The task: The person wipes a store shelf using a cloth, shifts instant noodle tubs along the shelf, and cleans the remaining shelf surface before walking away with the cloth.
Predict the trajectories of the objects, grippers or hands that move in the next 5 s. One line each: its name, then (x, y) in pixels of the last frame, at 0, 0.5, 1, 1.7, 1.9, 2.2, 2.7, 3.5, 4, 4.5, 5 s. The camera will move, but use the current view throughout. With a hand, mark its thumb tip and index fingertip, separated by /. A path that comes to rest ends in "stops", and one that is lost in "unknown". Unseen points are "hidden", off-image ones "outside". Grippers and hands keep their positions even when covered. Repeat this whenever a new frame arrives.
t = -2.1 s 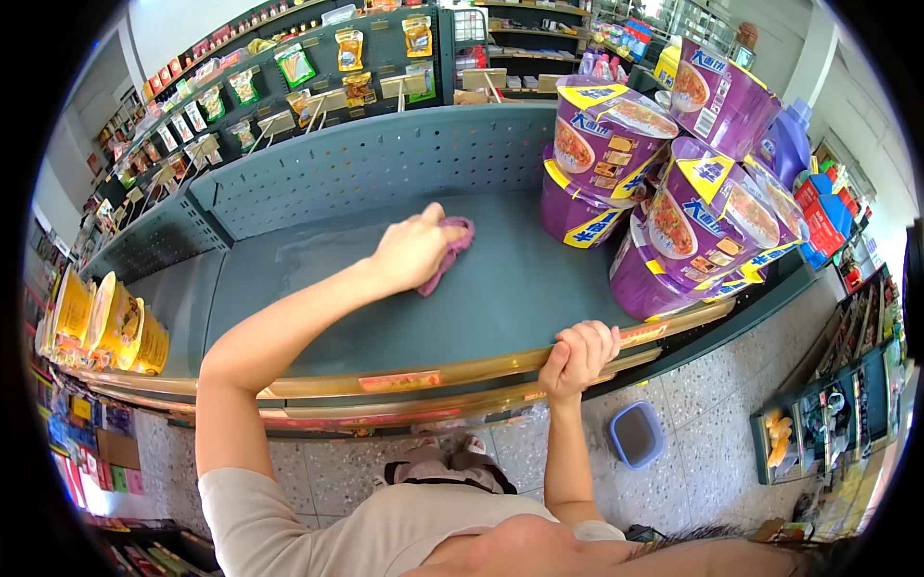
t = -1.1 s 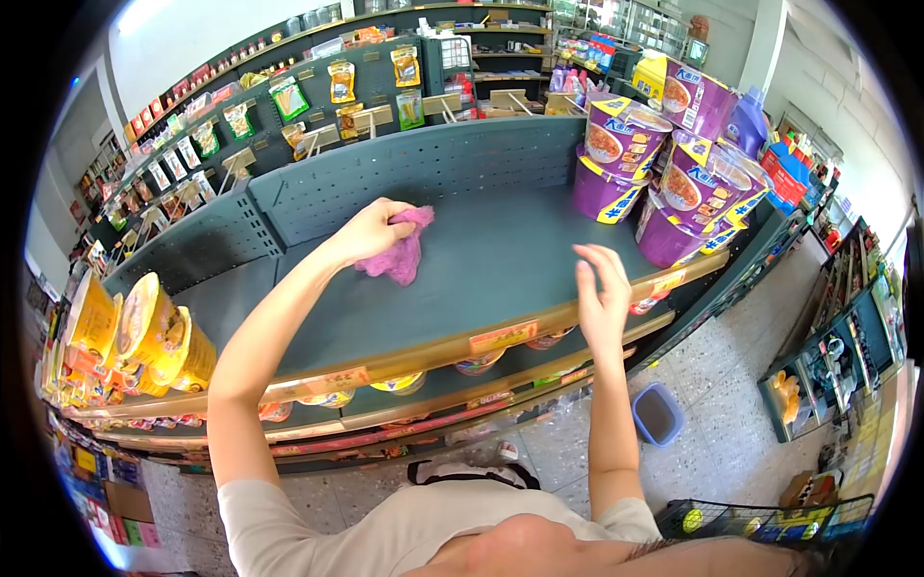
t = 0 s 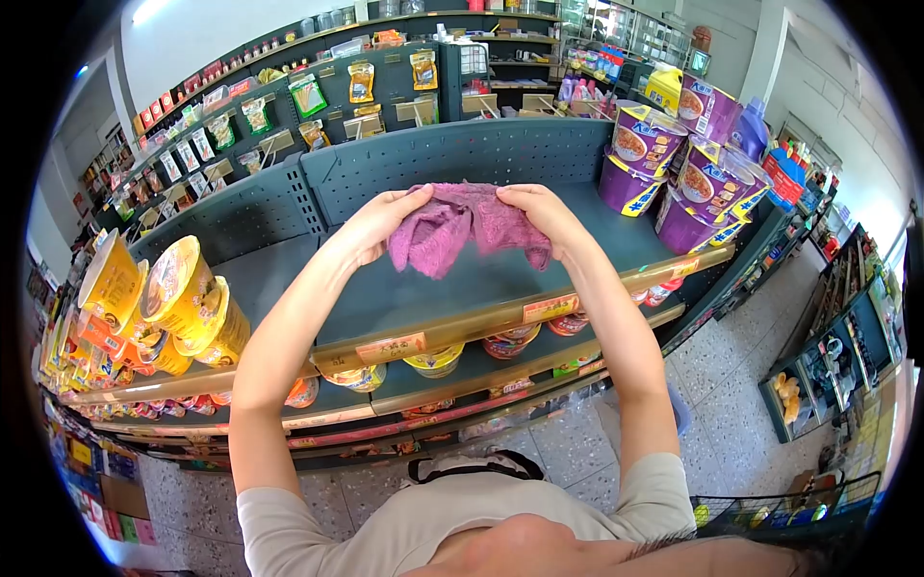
purple cleaning cloth: (465, 226) (521, 200) (558, 185) (556, 229) (556, 228) (555, 229) (553, 228) (531, 239) (531, 257) (529, 255) (502, 214)
left hand: (432, 185)/(446, 203) (513, 195)/(514, 191) (517, 193)/(512, 179) (472, 272)/(482, 257) (528, 268)/(535, 259) (528, 254)/(528, 250) (506, 263)/(506, 259) (353, 501)/(345, 488) (311, 406)/(299, 392) (352, 318)/(347, 312) (357, 313)/(354, 319)
right hand: (500, 190)/(486, 201) (529, 159)/(517, 166) (566, 171)/(569, 137) (563, 233)/(546, 205) (561, 236)/(544, 206) (561, 236)/(547, 206) (562, 238)/(546, 207) (530, 242)/(512, 223) (539, 275)/(523, 259) (526, 269)/(513, 257) (498, 217)/(491, 212)

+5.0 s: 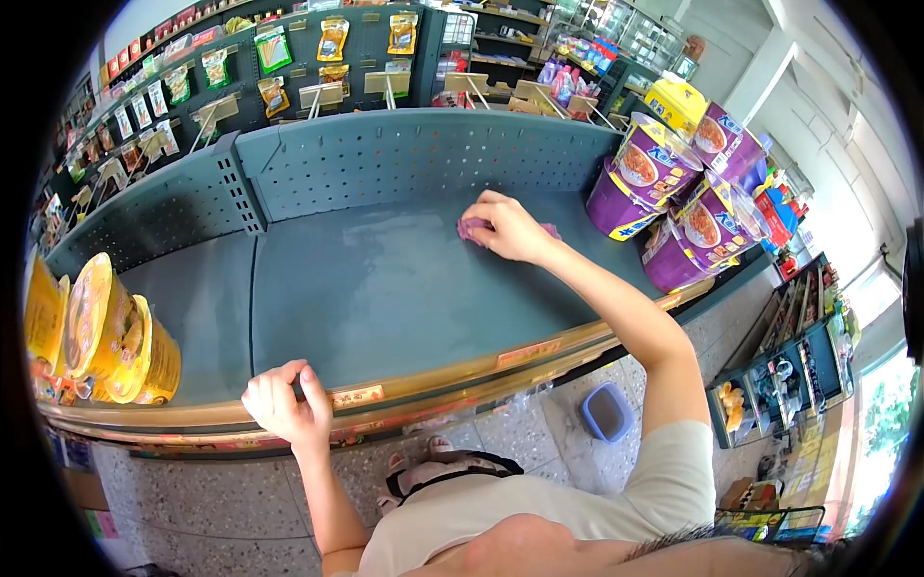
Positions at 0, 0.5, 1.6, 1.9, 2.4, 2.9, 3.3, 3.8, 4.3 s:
purple cleaning cloth: (479, 229) (487, 250) (471, 248) (454, 212) (453, 218) (497, 277) (521, 292) (508, 292) (470, 313)
right hand: (475, 232)/(466, 224) (482, 259)/(471, 249) (468, 252)/(457, 243) (449, 212)/(442, 206) (447, 218)/(440, 211) (479, 300)/(466, 289) (509, 344)/(491, 343) (487, 354)/(474, 351) (446, 362)/(434, 363)

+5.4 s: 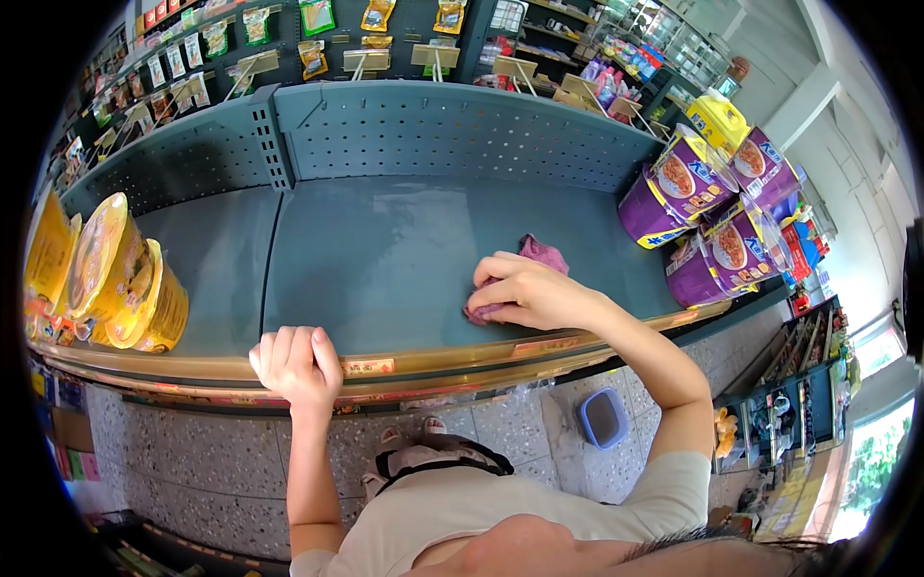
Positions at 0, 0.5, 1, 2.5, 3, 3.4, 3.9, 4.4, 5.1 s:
purple cleaning cloth: (520, 277) (479, 275) (531, 281) (492, 269) (490, 259) (453, 213) (471, 227) (504, 255) (473, 190)
right hand: (488, 320)/(476, 311) (450, 296)/(439, 286) (514, 320)/(503, 309) (487, 281)/(474, 272) (484, 267)/(473, 260) (447, 219)/(438, 212) (462, 231)/(454, 222) (496, 262)/(486, 254) (453, 186)/(450, 177)

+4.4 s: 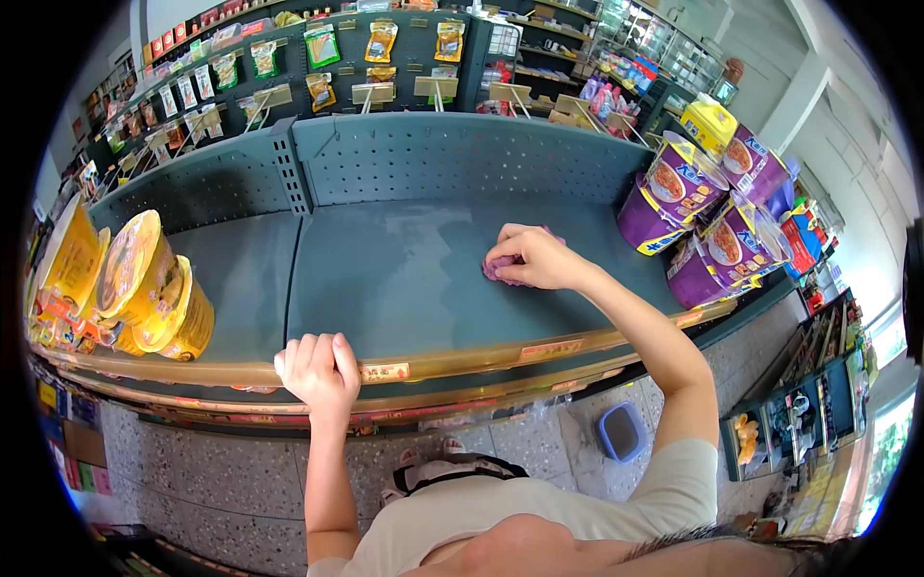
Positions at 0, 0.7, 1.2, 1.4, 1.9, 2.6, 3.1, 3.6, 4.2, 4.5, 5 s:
purple cleaning cloth: (508, 267) (477, 210) (460, 217) (466, 233) (490, 290) (519, 242) (513, 274) (523, 242) (556, 221) (510, 277) (487, 284)
right hand: (501, 273)/(491, 266) (459, 207)/(456, 199) (443, 221)/(437, 214) (444, 245)/(437, 237) (462, 331)/(450, 325) (531, 191)/(519, 176) (553, 263)/(517, 247) (528, 214)/(535, 203) (582, 165)/(575, 178) (480, 242)/(503, 266) (518, 308)/(451, 274)

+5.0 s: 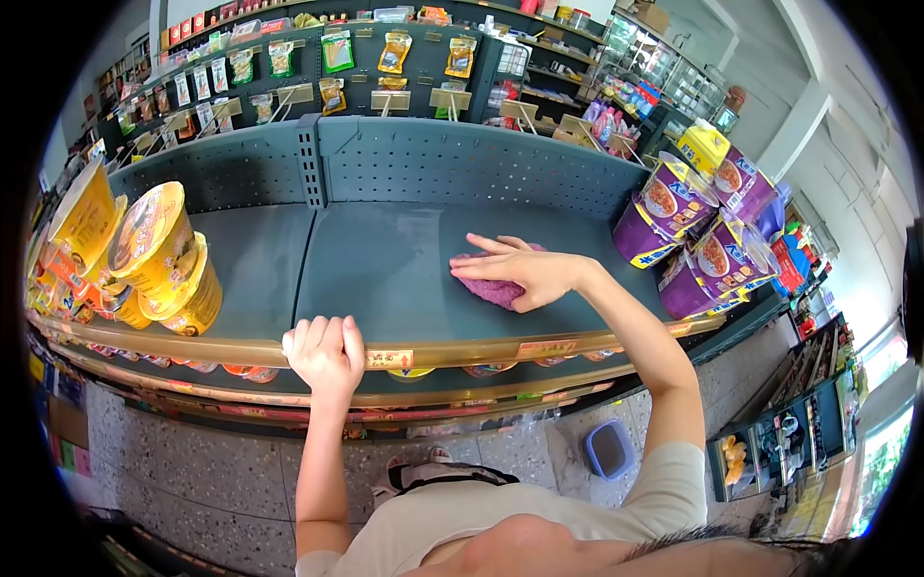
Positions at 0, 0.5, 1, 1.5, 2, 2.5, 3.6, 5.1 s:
purple cleaning cloth: (491, 281) (477, 270) (458, 223) (432, 206) (439, 242) (434, 240) (420, 237) (402, 214)
right hand: (518, 306)/(458, 270) (473, 277)/(468, 257) (462, 230)/(451, 216) (440, 210)/(429, 205) (451, 246)/(430, 242) (444, 245)/(426, 241) (429, 242)/(411, 238) (412, 218)/(396, 218)

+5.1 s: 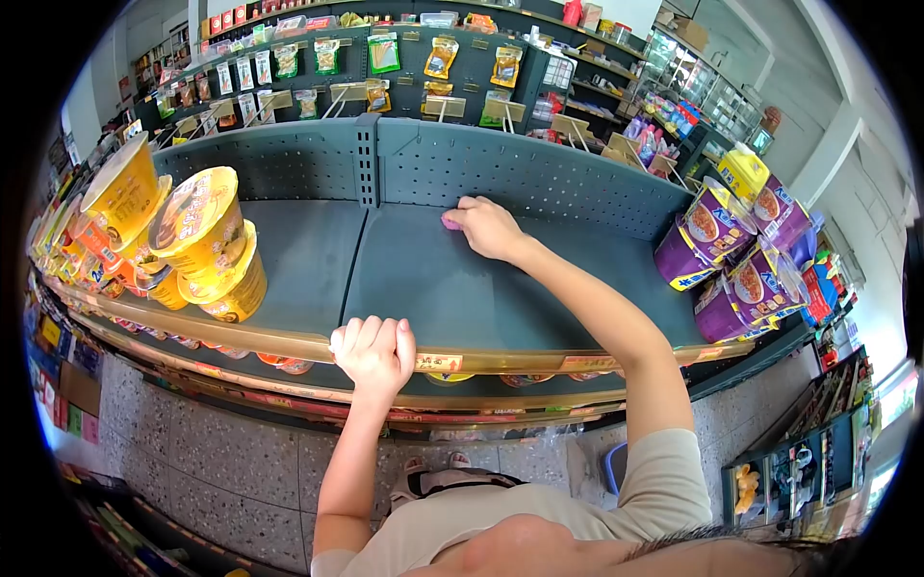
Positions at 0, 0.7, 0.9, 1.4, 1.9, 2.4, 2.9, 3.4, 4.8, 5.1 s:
purple cleaning cloth: (455, 221) (452, 251) (444, 231) (437, 210) (438, 244) (429, 238) (418, 209) (420, 240) (386, 206) (391, 216)
left hand: (397, 319)/(393, 341) (398, 319)/(393, 341) (397, 320)/(392, 341) (400, 321)/(394, 342) (398, 320)/(394, 341) (397, 322)/(393, 344) (401, 321)/(394, 342) (401, 321)/(394, 342) (395, 345)/(391, 343) (329, 332)/(327, 331)
right hand: (465, 226)/(448, 224) (463, 256)/(444, 253) (458, 236)/(438, 233) (447, 215)/(437, 211) (451, 248)/(431, 248) (442, 241)/(423, 240) (428, 215)/(420, 211) (433, 242)/(415, 243) (396, 212)/(389, 211) (397, 216)/(385, 219)

